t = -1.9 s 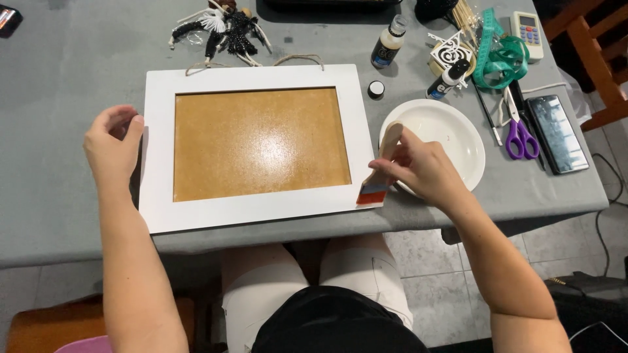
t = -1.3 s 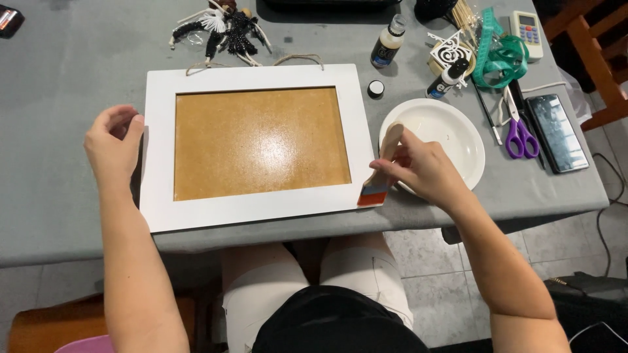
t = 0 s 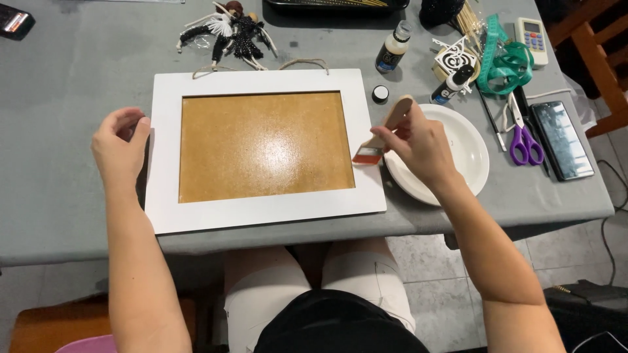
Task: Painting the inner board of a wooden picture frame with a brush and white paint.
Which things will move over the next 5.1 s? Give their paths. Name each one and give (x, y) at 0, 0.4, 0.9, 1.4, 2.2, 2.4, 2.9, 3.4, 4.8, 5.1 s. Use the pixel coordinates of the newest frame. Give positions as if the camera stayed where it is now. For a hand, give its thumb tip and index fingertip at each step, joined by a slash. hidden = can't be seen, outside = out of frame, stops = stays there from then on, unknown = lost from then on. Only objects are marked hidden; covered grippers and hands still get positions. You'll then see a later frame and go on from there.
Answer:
flat paintbrush with orange bristles and wooden handle: (385, 131) (385, 127) (387, 104) (390, 108) (393, 118) (401, 106) (390, 109) (397, 77) (378, 53) (364, 65)
right hand: (375, 133)/(392, 120) (376, 127)/(392, 116) (379, 104)/(394, 98) (382, 107)/(396, 101) (388, 108)/(403, 104) (398, 94)/(415, 88) (382, 103)/(397, 95) (395, 72)/(404, 71) (373, 41)/(387, 40) (355, 53)/(374, 51)

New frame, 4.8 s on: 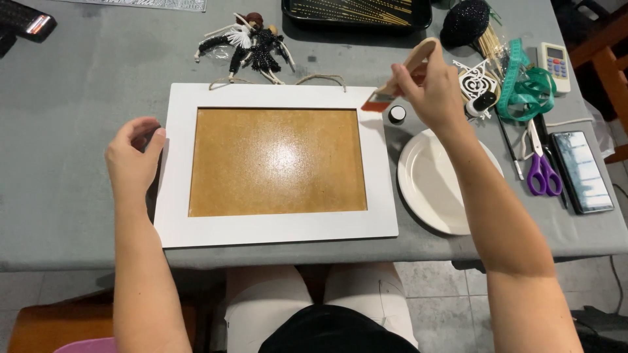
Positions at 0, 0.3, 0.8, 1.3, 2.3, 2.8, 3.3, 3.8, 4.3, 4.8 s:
flat paintbrush with orange bristles and wooden handle: (399, 77) (383, 87) (384, 54) (396, 48) (397, 175) (420, 205) (429, 248) (412, 249) (400, 216) (404, 233)
left hand: (158, 132)/(157, 123) (158, 133)/(156, 124) (158, 134)/(156, 126) (159, 134)/(157, 125) (159, 131)/(157, 122) (159, 130)/(158, 122) (158, 131)/(156, 123) (182, 146)/(158, 147) (184, 145)/(158, 145) (197, 143)/(155, 155)
right hand: (395, 66)/(410, 65) (376, 75)/(394, 74) (377, 41)/(397, 31) (388, 37)/(410, 32) (393, 173)/(408, 171) (420, 208)/(430, 199) (427, 248)/(438, 241) (412, 251)/(418, 248) (399, 222)/(403, 218) (405, 234)/(410, 228)

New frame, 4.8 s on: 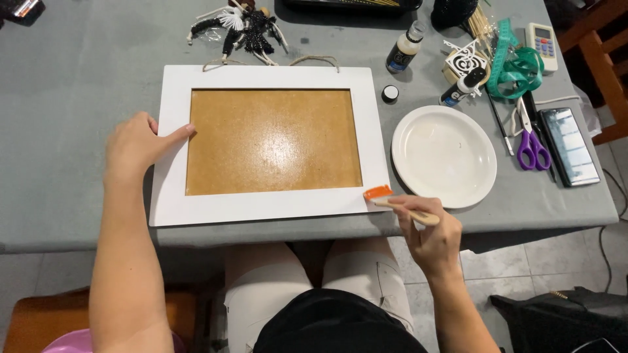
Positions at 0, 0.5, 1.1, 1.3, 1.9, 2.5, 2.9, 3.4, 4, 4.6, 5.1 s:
white wooden picture frame with brown inner board: (273, 141) (263, 155) (267, 154) (266, 153) (266, 154) (269, 154) (253, 150) (265, 142) stops
flat paintbrush with orange bristles and wooden handle: (400, 207) (491, 161) (469, 119) (472, 119) (501, 143) (494, 172) (491, 170) (498, 171) (514, 179) (522, 173) (525, 154)
black and white macrame doll pair: (242, 24) (242, 24) (242, 24) (242, 24) (242, 24) (242, 24) (242, 24) (242, 24) (221, 3) outside (184, 10)
left hand: (193, 127)/(151, 139) (142, 148)/(136, 170) (258, 256)/(234, 199) (262, 242)/(236, 202) (109, 230)/(101, 249) (163, 246)/(185, 244) (205, 274)/(223, 261) (185, 240)/(205, 234) (224, 22)/(227, 3) outside (117, 155)/(109, 194)
right hand: (401, 208)/(406, 202) (503, 156)/(507, 155) (475, 106)/(479, 112) (479, 108)/(482, 112) (495, 137)/(516, 141) (500, 169)/(515, 177) (498, 166)/(513, 176) (503, 168)/(521, 174) (525, 178)/(532, 184) (530, 169)/(538, 179) (536, 155)/(539, 149)

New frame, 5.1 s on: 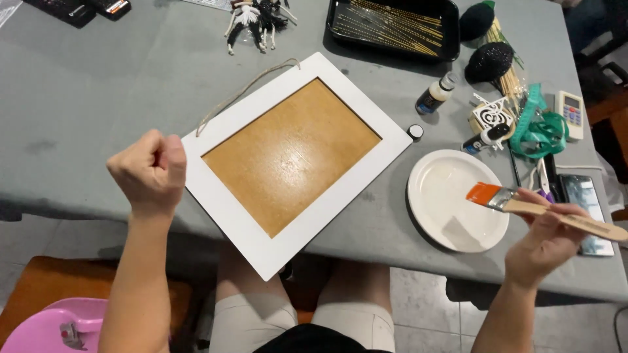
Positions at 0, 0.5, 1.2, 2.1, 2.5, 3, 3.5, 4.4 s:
flat paintbrush with orange bristles and wooden handle: (543, 211) (506, 192) (485, 157) (431, 156) (428, 156) (419, 150) stops
left hand: (171, 140)/(154, 172) (195, 231)/(180, 232) (208, 269)/(230, 274) (232, 258)/(247, 252) (239, 259)/(243, 262) (241, 259)/(245, 259) stops
right hand: (554, 213)/(557, 208) (509, 189)/(497, 183) (477, 153)/(489, 154) (434, 153)/(433, 153) (429, 153)/(426, 152) (418, 147)/(413, 146) (424, 149)/(428, 153) (425, 146)/(429, 149)

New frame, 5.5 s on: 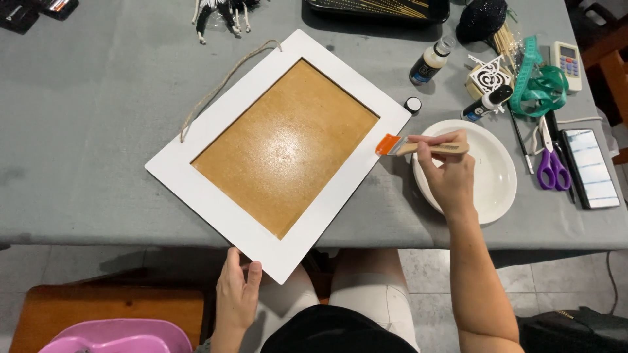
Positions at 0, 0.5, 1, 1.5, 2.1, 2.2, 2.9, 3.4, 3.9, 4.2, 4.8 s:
flat paintbrush with orange bristles and wooden handle: (422, 147) (419, 145) (407, 140) (422, 149) (426, 147) (421, 150) (410, 157) (398, 154) (399, 161) (402, 151) (417, 168)
right hand: (421, 142)/(430, 145) (419, 140)/(423, 142) (407, 137)/(414, 139) (423, 144)/(431, 148) (427, 142)/(435, 145) (421, 147)/(430, 150) (411, 153)/(419, 156) (398, 152)/(406, 154) (400, 157)/(409, 161) (402, 149)/(410, 151) (419, 164)/(427, 168)

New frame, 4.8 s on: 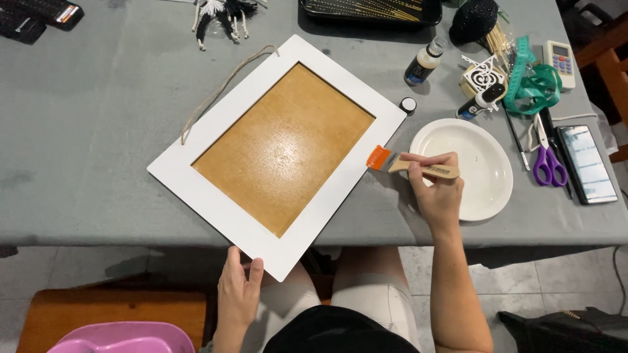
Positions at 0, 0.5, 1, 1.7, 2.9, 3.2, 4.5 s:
flat paintbrush with orange bristles and wooden handle: (412, 166) (426, 167) (423, 163) (417, 132) (412, 117) (440, 137) (390, 90)
right hand: (414, 162)/(422, 166) (427, 160)/(437, 164) (426, 156)/(435, 160) (418, 129)/(429, 131) (412, 112)/(421, 117) (440, 129)/(453, 134) (385, 81)/(405, 81)

